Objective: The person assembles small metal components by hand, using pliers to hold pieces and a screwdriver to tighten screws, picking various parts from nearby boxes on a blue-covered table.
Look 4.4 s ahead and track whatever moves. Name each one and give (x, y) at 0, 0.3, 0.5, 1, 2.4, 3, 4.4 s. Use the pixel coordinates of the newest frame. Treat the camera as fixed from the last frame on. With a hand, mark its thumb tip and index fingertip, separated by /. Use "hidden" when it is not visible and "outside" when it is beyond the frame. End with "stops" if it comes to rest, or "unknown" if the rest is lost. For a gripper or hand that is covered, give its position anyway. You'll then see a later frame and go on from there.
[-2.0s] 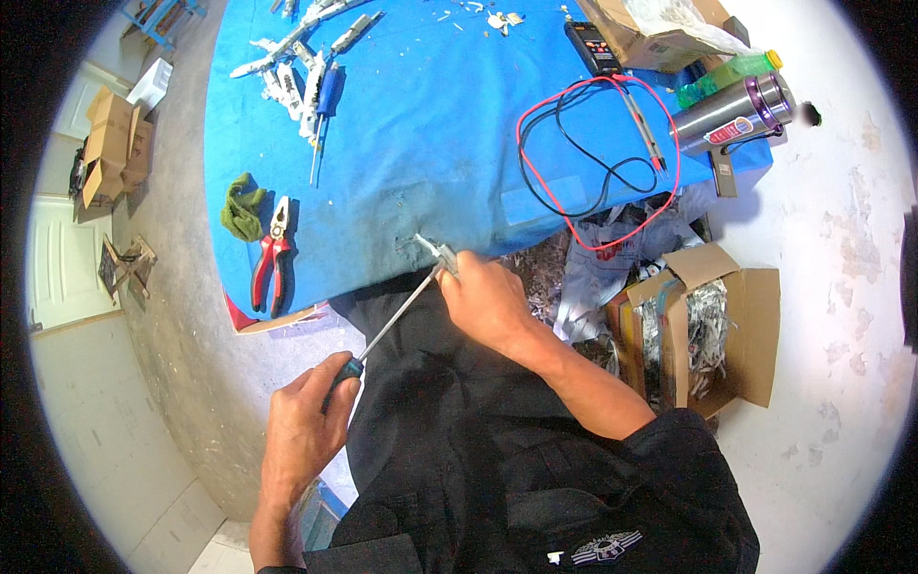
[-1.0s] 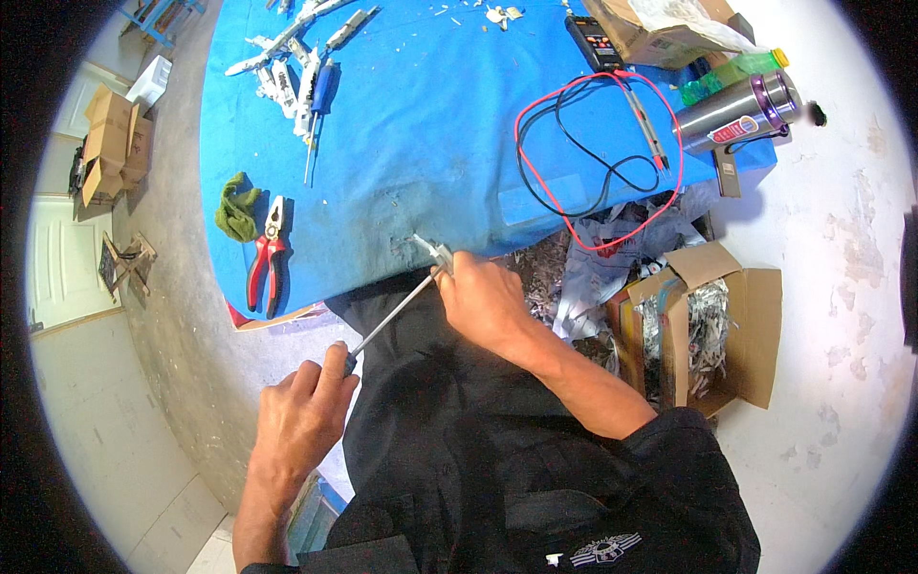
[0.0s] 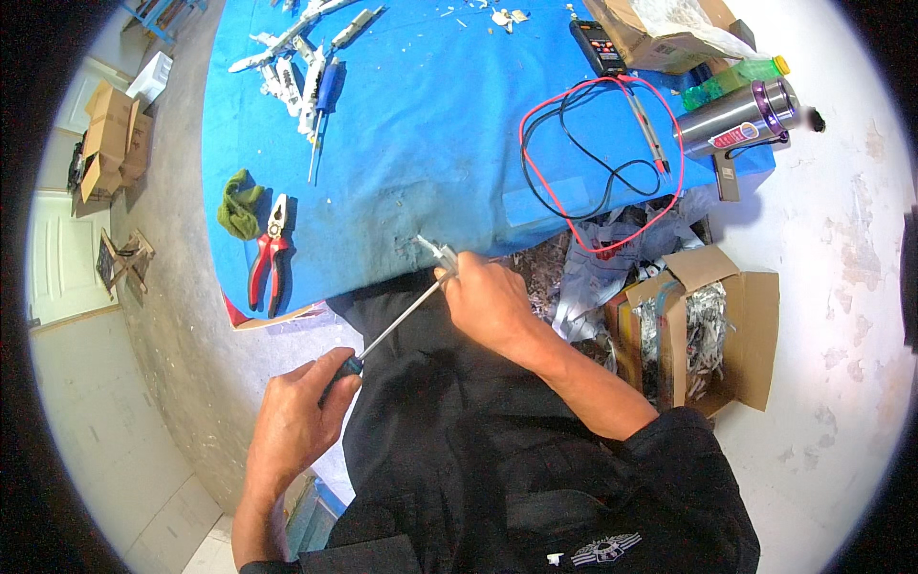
teal-handled screwdriver: (373, 346) (369, 346) (370, 347) (371, 337) (408, 383) (407, 370) (395, 345)
metal and white plastic component: (449, 260) (448, 259) (448, 259) (447, 248) (490, 263) (483, 265) (464, 250)
left hand: (351, 382)/(347, 355) (353, 386)/(346, 353) (356, 387)/(347, 355) (358, 373)/(351, 343) (411, 424)/(393, 397) (407, 412)/(392, 384) (391, 398)/(377, 364)
right hand: (441, 275)/(463, 280) (440, 275)/(463, 280) (439, 273)/(463, 281) (437, 263)/(455, 273) (492, 270)/(487, 257) (490, 271)/(484, 257) (465, 252)/(453, 254)

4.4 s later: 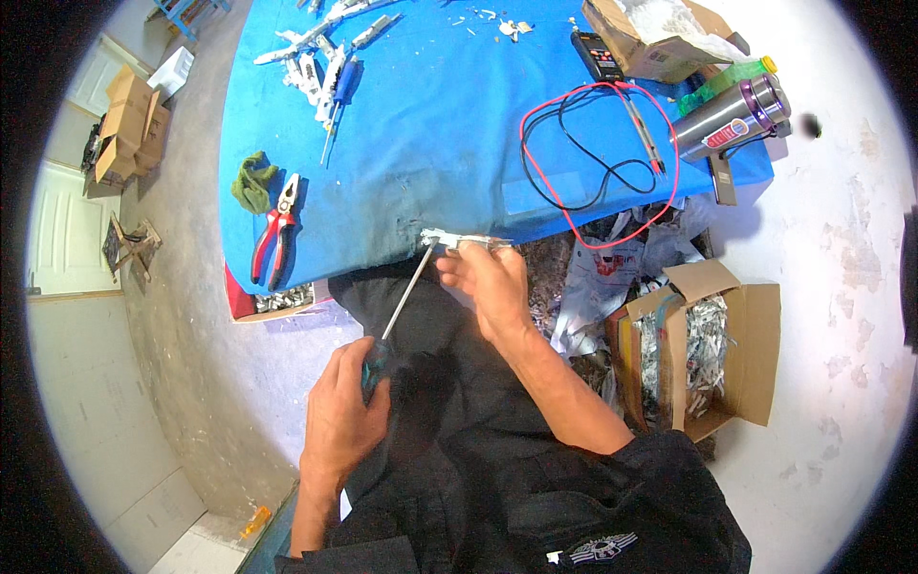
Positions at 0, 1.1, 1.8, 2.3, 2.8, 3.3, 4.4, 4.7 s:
teal-handled screwdriver: (390, 326) (339, 222) (328, 287) (379, 331) (405, 339) (416, 339) (385, 339) (389, 344)
metal and white plastic component: (465, 240) (464, 241) (472, 245) (482, 249) (494, 241) (505, 244) (508, 294) (505, 293)
left hand: (382, 380)/(371, 342) (300, 219)/(305, 203) (286, 315)/(284, 293) (353, 364)/(345, 345) (393, 379)/(378, 352) (399, 383)/(388, 355) (353, 357)/(353, 344) (357, 364)/(359, 352)
right hand: (465, 241)/(454, 244) (453, 250)/(461, 241) (467, 253)/(473, 241) (472, 259)/(480, 246) (477, 252)/(480, 236) (501, 249)/(503, 231) (507, 295)/(494, 281) (503, 293)/(488, 274)

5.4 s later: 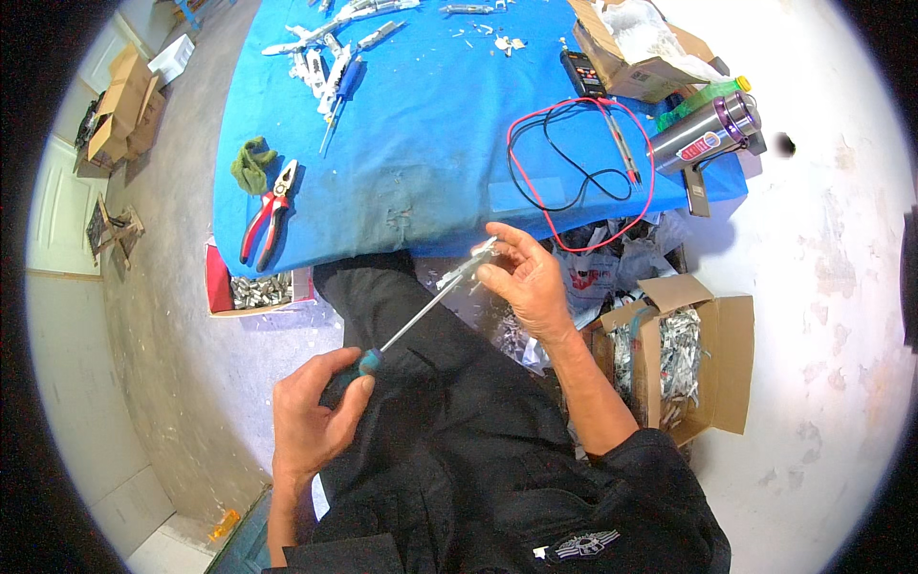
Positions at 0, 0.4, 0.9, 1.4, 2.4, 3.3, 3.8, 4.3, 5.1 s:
teal-handled screwdriver: (387, 344) (391, 346) (380, 355) (374, 317) (361, 156) stops
red and black pliers: (273, 208) (273, 208) (273, 208) (273, 208) (273, 208) (273, 208) (271, 214) (363, 330) (372, 346)
metal and white plastic component: (472, 263) (468, 252) (486, 254) (480, 272) (461, 259) (444, 273) (455, 276) (434, 277) (434, 294)
left hand: (366, 383)/(353, 357) (379, 388)/(364, 361) (359, 399)/(344, 374) (354, 360)/(336, 335) (344, 191)/(337, 166) (363, 267)/(347, 253) (274, 241)/(253, 238) (331, 352)/(370, 331) (387, 378)/(384, 345)
right hand: (481, 270)/(485, 228) (477, 258)/(482, 231) (490, 258)/(491, 223) (484, 272)/(473, 238) (454, 276)/(468, 249) (437, 289)/(451, 269) (448, 284)/(456, 273) (424, 292)/(433, 279) (429, 309)/(444, 291)

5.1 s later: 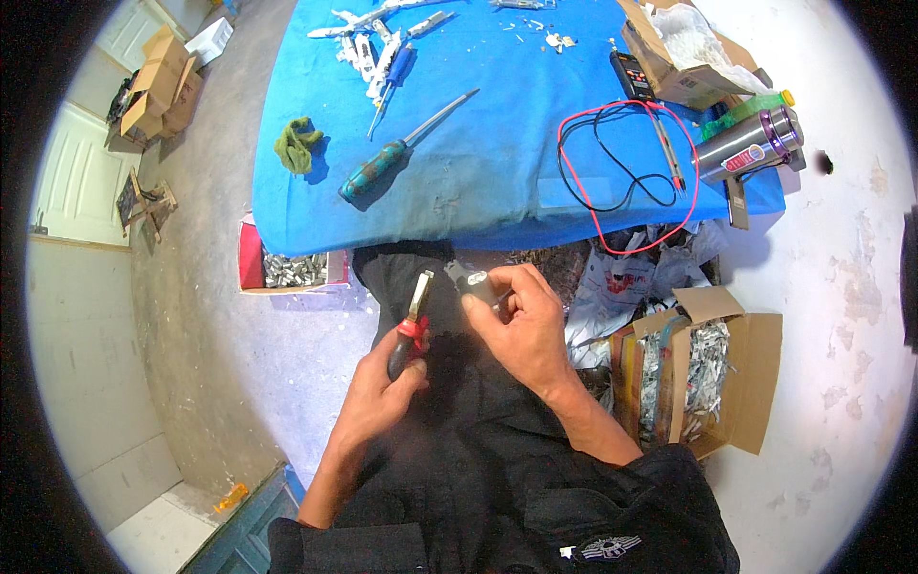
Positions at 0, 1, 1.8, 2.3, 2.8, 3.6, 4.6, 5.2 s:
red and black pliers: (409, 333) (416, 324) (418, 343) (412, 338) (408, 338) (414, 331) (416, 322) (490, 322)
metal and white plastic component: (478, 286) (472, 292) (486, 308) (485, 297) (515, 292) (661, 301) (623, 280) (577, 276)
flat metal bracket: (456, 274) (449, 280) (470, 315) (459, 299) (471, 317) hidden hidden hidden
left hand: (421, 366)/(421, 333) (417, 353)/(400, 318) (411, 367)/(411, 339) (400, 366)/(400, 332) (401, 364)/(399, 339) (411, 355)/(410, 331) (422, 345)/(418, 328) (482, 355)/(481, 311)
right hand: (471, 300)/(487, 283) (465, 308)/(479, 290) (484, 326)/(484, 313) (480, 315)/(496, 300) (515, 282)/(495, 287) (665, 319)/(664, 318) (626, 277)/(607, 263) (589, 280)/(577, 268)

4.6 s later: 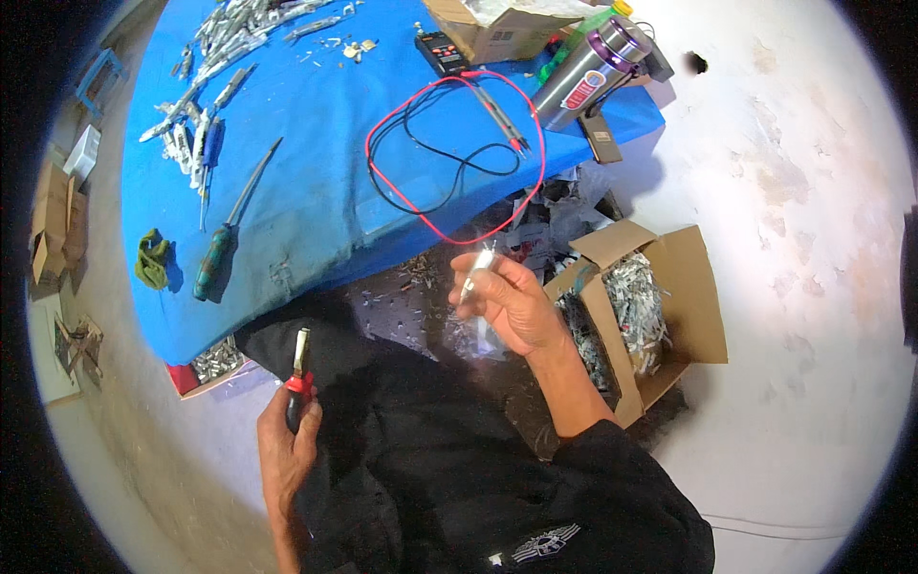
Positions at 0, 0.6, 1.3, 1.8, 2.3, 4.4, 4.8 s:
red and black pliers: (298, 387) (357, 367) (350, 365) (348, 370) (333, 359) (341, 372) (305, 369)
metal and white plastic component: (478, 273) (425, 289) (386, 310) (380, 317) (394, 314) (373, 331) (387, 321)
left hand: (315, 405)/(309, 389) (366, 397)/(348, 356) (360, 391)/(344, 355) (354, 393)/(338, 365) (340, 387)/(319, 347) (343, 400)/(323, 355) (309, 396)/(289, 360)
right hand: (479, 269)/(456, 262) (437, 289)/(423, 279) (397, 314)/(392, 299) (390, 321)/(379, 310) (407, 307)/(386, 307) (376, 342)/(370, 321) (379, 333)/(380, 307)

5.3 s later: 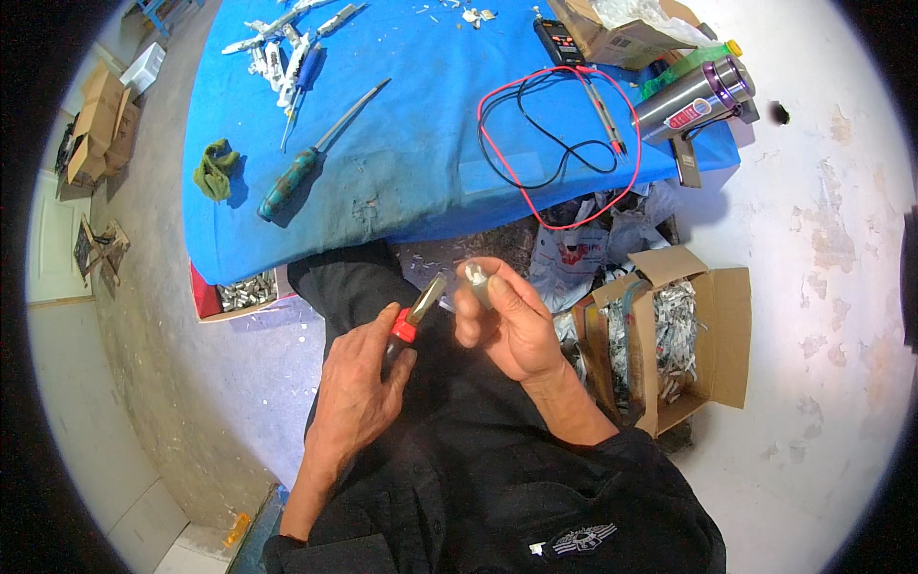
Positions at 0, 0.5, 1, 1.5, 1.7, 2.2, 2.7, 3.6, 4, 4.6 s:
red and black pliers: (404, 329) (410, 326) (410, 331) (411, 335) (390, 328) (351, 314) (284, 278) (247, 233) (244, 224) (244, 224)
metal and white plastic component: (478, 281) (471, 279) (465, 287) (463, 284) (472, 281) (470, 266) (457, 236) (429, 194) (413, 197) (503, 204)
left hand: (405, 359)/(392, 308) (411, 360)/(399, 309) (410, 362)/(400, 312) (409, 361)/(403, 321) (395, 353)/(388, 315) (360, 338)/(347, 300) (298, 303)/(272, 271) (255, 253)/(226, 227) (259, 249)/(241, 223) (337, 278)/(327, 266)
right hand: (496, 278)/(463, 268) (480, 285)/(460, 268) (472, 293)/(452, 274) (470, 295)/(454, 270) (470, 294)/(462, 263) (474, 276)/(456, 260) (470, 222)/(446, 222) (441, 178)/(425, 185) (428, 189)/(418, 180) (486, 218)/(493, 189)

